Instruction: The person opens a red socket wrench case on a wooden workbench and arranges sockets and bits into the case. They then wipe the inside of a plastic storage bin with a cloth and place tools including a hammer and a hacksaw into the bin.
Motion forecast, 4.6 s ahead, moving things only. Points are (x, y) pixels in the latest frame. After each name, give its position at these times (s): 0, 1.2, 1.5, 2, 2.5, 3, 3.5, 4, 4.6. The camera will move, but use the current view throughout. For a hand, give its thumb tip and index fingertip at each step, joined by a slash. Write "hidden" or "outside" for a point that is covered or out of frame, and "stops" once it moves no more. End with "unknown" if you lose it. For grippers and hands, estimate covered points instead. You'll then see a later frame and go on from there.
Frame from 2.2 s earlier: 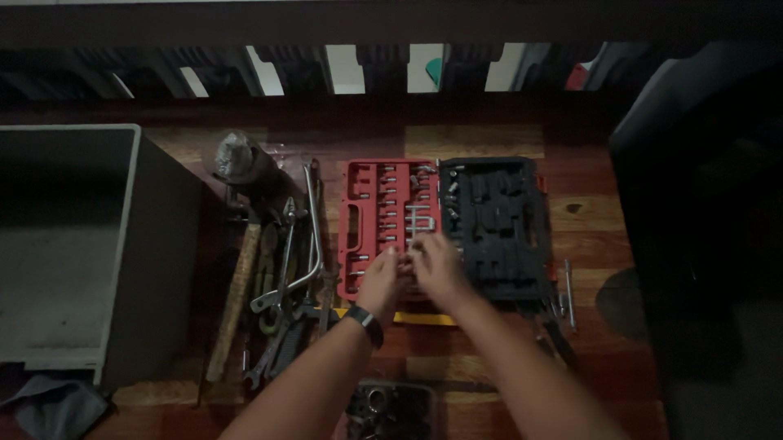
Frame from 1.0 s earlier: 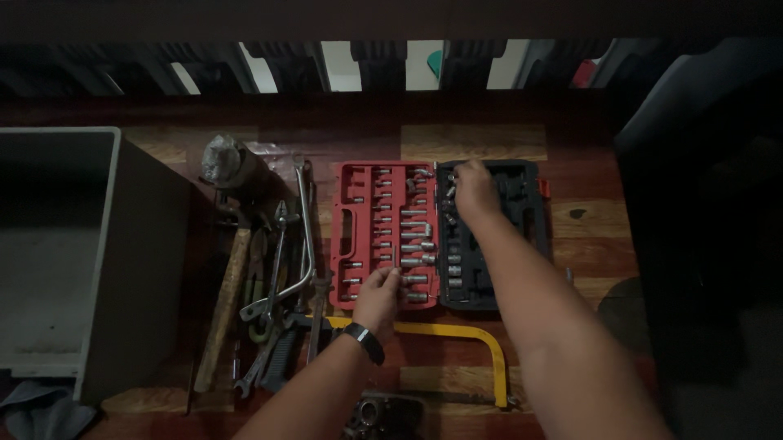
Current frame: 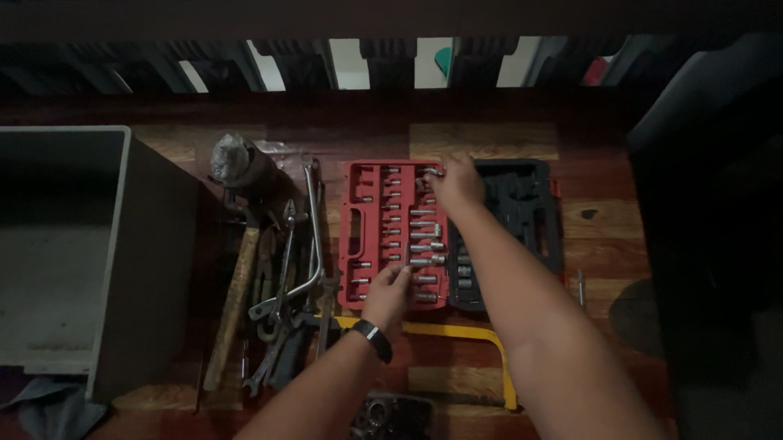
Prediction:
thin L-shaped metal wrench: (426, 225) (426, 225) (426, 225) (426, 225) (436, 223) (439, 222) (436, 236) (473, 271) (491, 317)
handful of chrome sockets: (433, 174) (458, 193) (452, 187) (442, 176) (481, 228) (468, 225) (468, 271) (489, 303) (513, 345)
left hand: (407, 268)/(415, 269) (407, 266)/(413, 268) (407, 265)/(411, 268) (427, 253)/(424, 256) (464, 251)/(438, 226) (449, 242)/(440, 235) (451, 250)/(444, 245) (481, 290)/(480, 288) (494, 340)/(496, 336)
right hand: (430, 175)/(443, 158) (464, 172)/(456, 183) (420, 178)/(425, 168) (444, 170)/(443, 173) (485, 212)/(479, 220) (469, 224)/(464, 224) (476, 250)/(469, 248) (490, 296)/(482, 291) (503, 342)/(501, 336)

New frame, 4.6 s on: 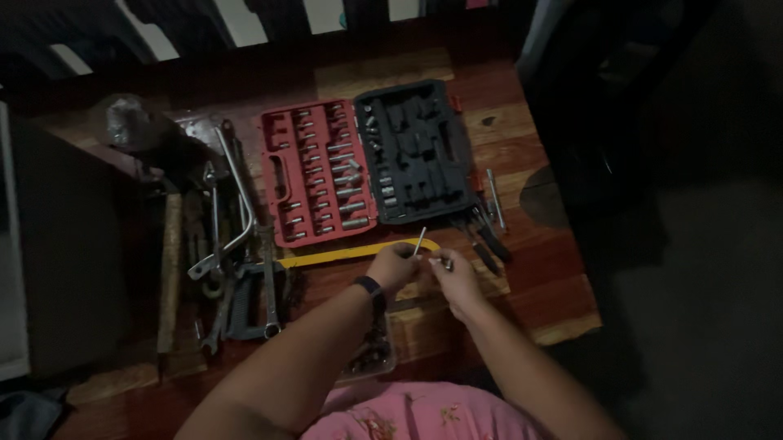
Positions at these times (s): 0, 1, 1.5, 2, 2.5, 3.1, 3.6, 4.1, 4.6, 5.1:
thin L-shaped metal wrench: (420, 241) (457, 240) (461, 242) hidden hidden hidden hidden hidden hidden hidden
handful of chrome sockets: (445, 263) (466, 262) (465, 263) hidden hidden hidden hidden hidden hidden hidden
small chrome sockets: (372, 127) (372, 127) (372, 127) (372, 127) (372, 127) (372, 127) (372, 127) (365, 146) (364, 163) (369, 168)
left hand: (420, 256)/(424, 254) (470, 280)/(467, 249) (450, 263)/(450, 256) (382, 246)/(385, 238) (362, 246)/(366, 236) (333, 219)/(350, 220) (354, 226)/(358, 219) (357, 225)/(360, 217) stops
right hand: (433, 260)/(432, 256) (472, 248)/(466, 257) (469, 268)/(470, 249) (403, 224)/(404, 208) (359, 197)/(352, 191) (352, 224)/(347, 222) (367, 193)/(369, 179) (362, 159)/(366, 142) (366, 168)/(364, 158) (367, 172)/(368, 165)

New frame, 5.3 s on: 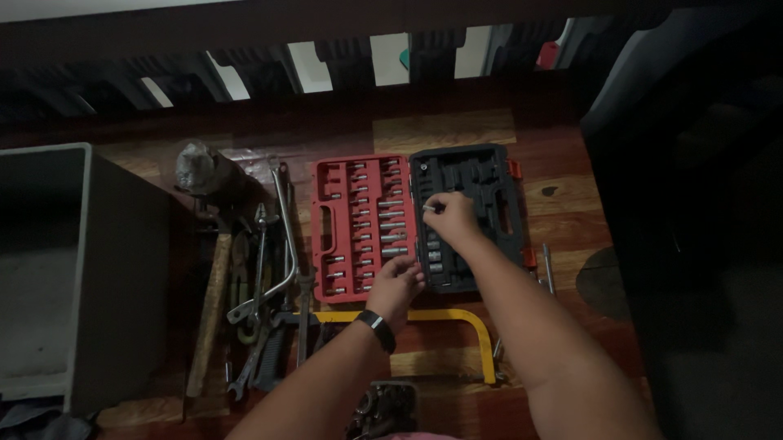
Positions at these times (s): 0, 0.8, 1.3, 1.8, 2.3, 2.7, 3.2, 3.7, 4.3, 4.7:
small chrome sockets: (429, 209) (454, 297) (515, 303) (477, 293) (482, 300) stops
left hand: (416, 268)/(415, 259) (449, 278)/(457, 285) (459, 291)/(459, 295) (458, 296)/(459, 306) (464, 298)/(465, 306) (462, 313)/(465, 307) (461, 312)/(462, 299) (466, 299)/(471, 291) (455, 294)/(457, 288) (449, 295)/(453, 290)
right hand: (426, 211)/(427, 204) (453, 300)/(454, 290) (503, 302)/(507, 294) (476, 295)/(476, 291) (469, 319)/(469, 296) (485, 309)/(485, 298) (494, 306)/(495, 299) (466, 318)/(467, 300) (479, 291)/(485, 291) (486, 299)/(493, 296)

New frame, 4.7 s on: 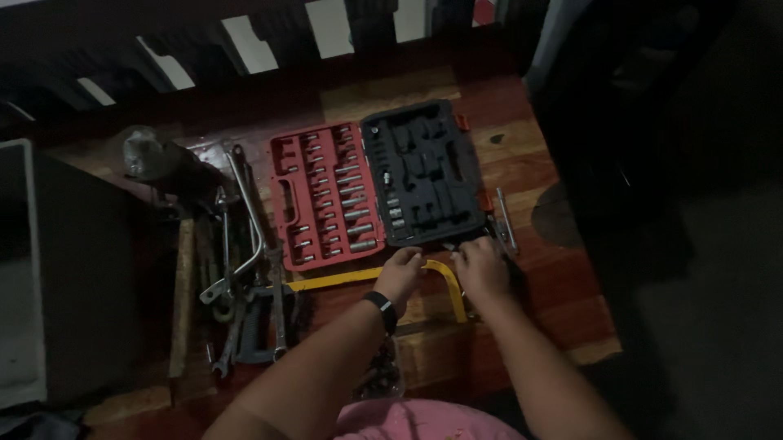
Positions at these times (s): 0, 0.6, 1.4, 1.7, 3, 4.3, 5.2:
short chrome sockets: (374, 130) (374, 130) (374, 130) (376, 128) (429, 135) (429, 154) (418, 177)
left hand: (420, 255)/(424, 251) (386, 250)/(387, 241) (384, 246)/(386, 238) (385, 244)/(386, 237) (379, 242)/(380, 235) (386, 194)/(389, 185) (391, 205)/(393, 188)
right hand: (456, 255)/(463, 251) (387, 192)/(378, 174) (384, 143)/(379, 137) (377, 129)/(380, 127) (441, 121)/(433, 127) (431, 140)/(424, 143) (398, 160)/(400, 158)

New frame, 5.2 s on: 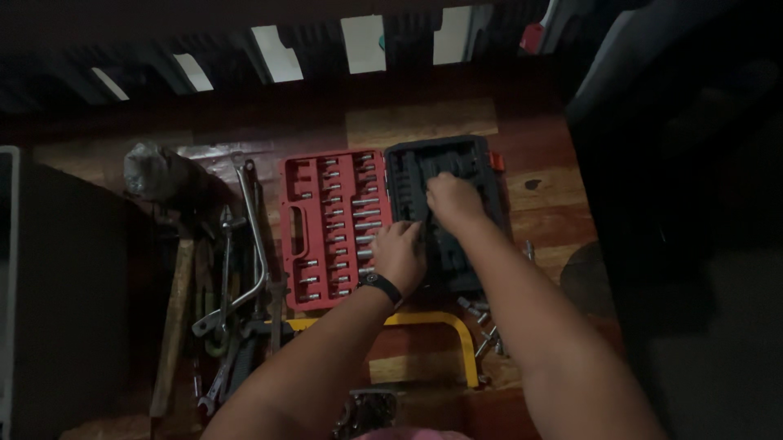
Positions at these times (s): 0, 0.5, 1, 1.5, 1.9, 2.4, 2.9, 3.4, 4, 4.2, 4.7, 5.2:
red and black socket case: (393, 222) (393, 222) (393, 222) (393, 222) (393, 222) (393, 222) (393, 222) (393, 222) (393, 222) (383, 219) (389, 209) (411, 189)
long steel extension bar: (531, 257) (531, 257) (531, 257) (531, 257) (534, 257) (549, 264) (567, 263) (542, 271) (530, 298) (525, 309) stops
short chrome sockets: (451, 215) (443, 227) hidden hidden hidden (523, 269) (518, 303) stops
left hand: (419, 242)/(423, 224) (422, 248)/(429, 232) (466, 306)/(471, 292) (487, 310)/(503, 285) (492, 323)/(502, 302) (426, 322)/(442, 301) (413, 325)/(422, 285) (403, 297)/(416, 278) (330, 283)/(294, 265) (320, 277)/(278, 266) (309, 274)/(288, 259) (333, 260)/(313, 239)
right hand: (429, 193)/(431, 191) (441, 226)/(443, 228) (505, 279)/(509, 279) (506, 266)/(500, 272) (505, 275)/(509, 267) (508, 284)/(515, 267) (560, 272)/(588, 254) (548, 283)/(549, 280) (500, 262)/(513, 247) (474, 249)/(496, 231) (479, 231)/(503, 224) (501, 206)/(525, 199)

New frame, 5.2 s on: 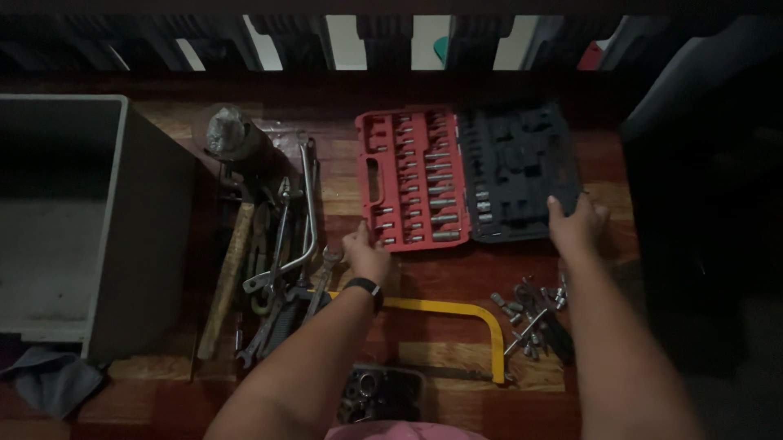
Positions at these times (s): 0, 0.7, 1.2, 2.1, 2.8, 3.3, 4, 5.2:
red and black socket case: (465, 177) (483, 173) stops
gray cloth: (54, 379) (54, 379) (54, 379) (54, 379) (54, 379) (54, 379) (54, 379) (47, 357)
left hand: (378, 242)/(362, 220) (387, 247)/(374, 225) (395, 249)/(386, 230) (394, 242)/(382, 218) (363, 309)/(362, 290) (216, 292)/(212, 274) (117, 303)/(114, 283) (67, 340)/(76, 333)
right hand: (551, 201)/(574, 198) (446, 203)/(445, 194) (394, 193)/(406, 177) (428, 232)/(427, 225) (370, 294)/(367, 284) (234, 278)/(231, 261) (147, 265)/(156, 236) (77, 289)/(43, 254)

